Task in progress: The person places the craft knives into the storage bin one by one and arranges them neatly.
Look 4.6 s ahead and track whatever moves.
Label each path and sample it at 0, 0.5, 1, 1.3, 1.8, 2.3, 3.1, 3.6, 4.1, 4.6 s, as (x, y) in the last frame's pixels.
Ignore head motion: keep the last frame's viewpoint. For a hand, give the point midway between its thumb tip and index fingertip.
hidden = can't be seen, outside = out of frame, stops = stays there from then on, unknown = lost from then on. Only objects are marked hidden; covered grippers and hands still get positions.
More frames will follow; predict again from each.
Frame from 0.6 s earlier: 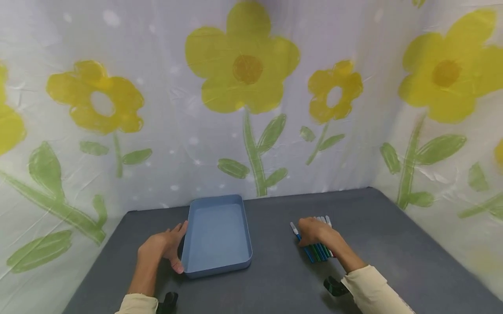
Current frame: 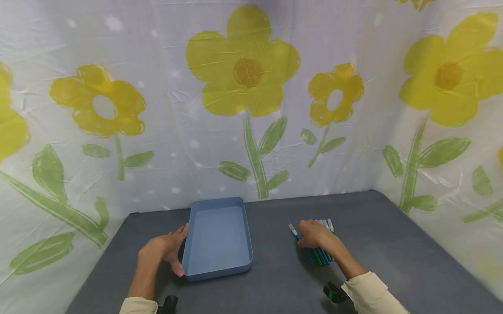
blue craft knife: (300, 242) (277, 230) (240, 236) (227, 243) (219, 243) (202, 248) (197, 251) (193, 253) stops
right hand: (297, 241) (279, 230) (244, 237) (232, 245) (224, 243) (202, 247) unknown

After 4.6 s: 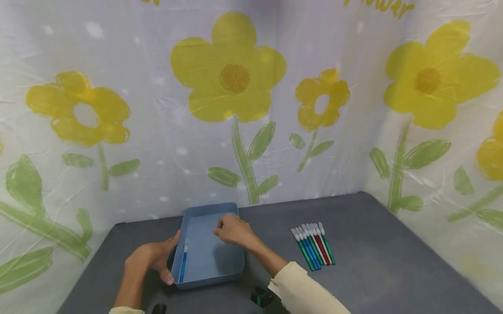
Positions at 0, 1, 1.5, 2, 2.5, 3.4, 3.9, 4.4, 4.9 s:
green craft knife: (302, 250) (302, 250) (301, 249) (300, 249) (292, 245) (219, 239) (194, 257) (185, 263) (186, 264)
right hand: (212, 233) (296, 242) (295, 244) (296, 244) (288, 240) (219, 237) (193, 252) (183, 258) (188, 259)

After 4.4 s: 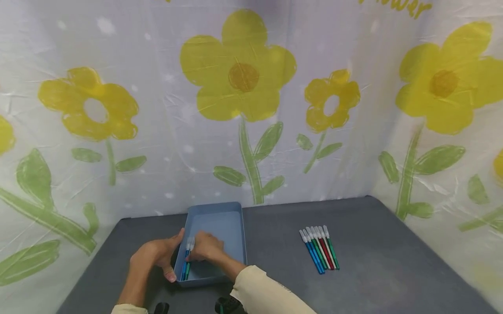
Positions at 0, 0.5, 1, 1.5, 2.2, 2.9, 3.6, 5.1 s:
blue craft knife: (310, 252) (310, 252) (310, 252) (310, 252) (310, 252) (308, 251) (273, 241) hidden
right hand: (187, 255) (191, 257) (222, 246) (285, 241) (303, 246) (301, 247) (272, 239) unknown

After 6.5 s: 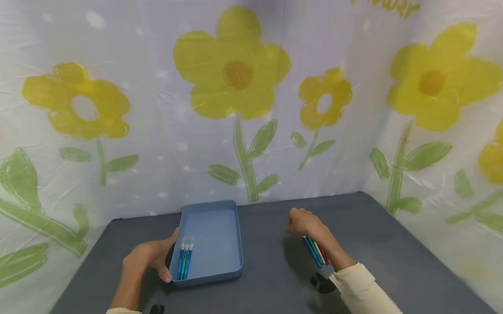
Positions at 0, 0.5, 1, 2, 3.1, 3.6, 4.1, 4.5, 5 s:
blue craft knife: (310, 248) (310, 248) (307, 248) (276, 235) (204, 254) (191, 260) stops
right hand: (287, 228) (302, 238) (300, 237) (272, 231) (201, 249) (193, 257) (191, 260) (190, 260) (222, 243)

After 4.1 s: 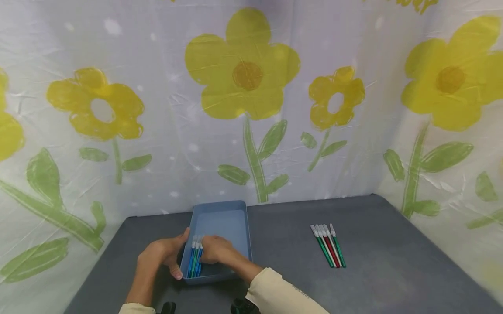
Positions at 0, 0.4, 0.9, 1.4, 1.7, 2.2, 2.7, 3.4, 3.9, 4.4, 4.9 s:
green craft knife: (321, 246) (321, 246) (321, 246) (321, 246) (321, 246) (321, 246) (320, 246) (317, 243) (298, 233) (267, 230) (240, 238)
right hand: (201, 259) (200, 258) (231, 242) (285, 237) (311, 238) (315, 240) (313, 243) (312, 237) (299, 231) (268, 231) (243, 236)

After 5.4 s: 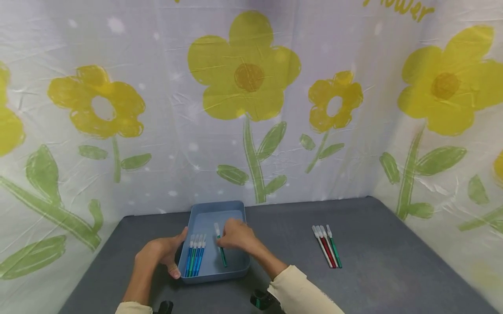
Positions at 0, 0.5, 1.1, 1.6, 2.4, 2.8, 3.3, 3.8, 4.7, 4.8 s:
green craft knife: (221, 245) (210, 254) (202, 258) stops
silver craft knife: (322, 247) (322, 247) (322, 247) (322, 247) (322, 247) (322, 247) (322, 247) (320, 246) (283, 233) (273, 233)
right hand: (221, 240) (209, 249) (205, 254) (205, 253) (258, 230) (305, 232) (316, 241) (314, 243) (282, 233) (272, 233)

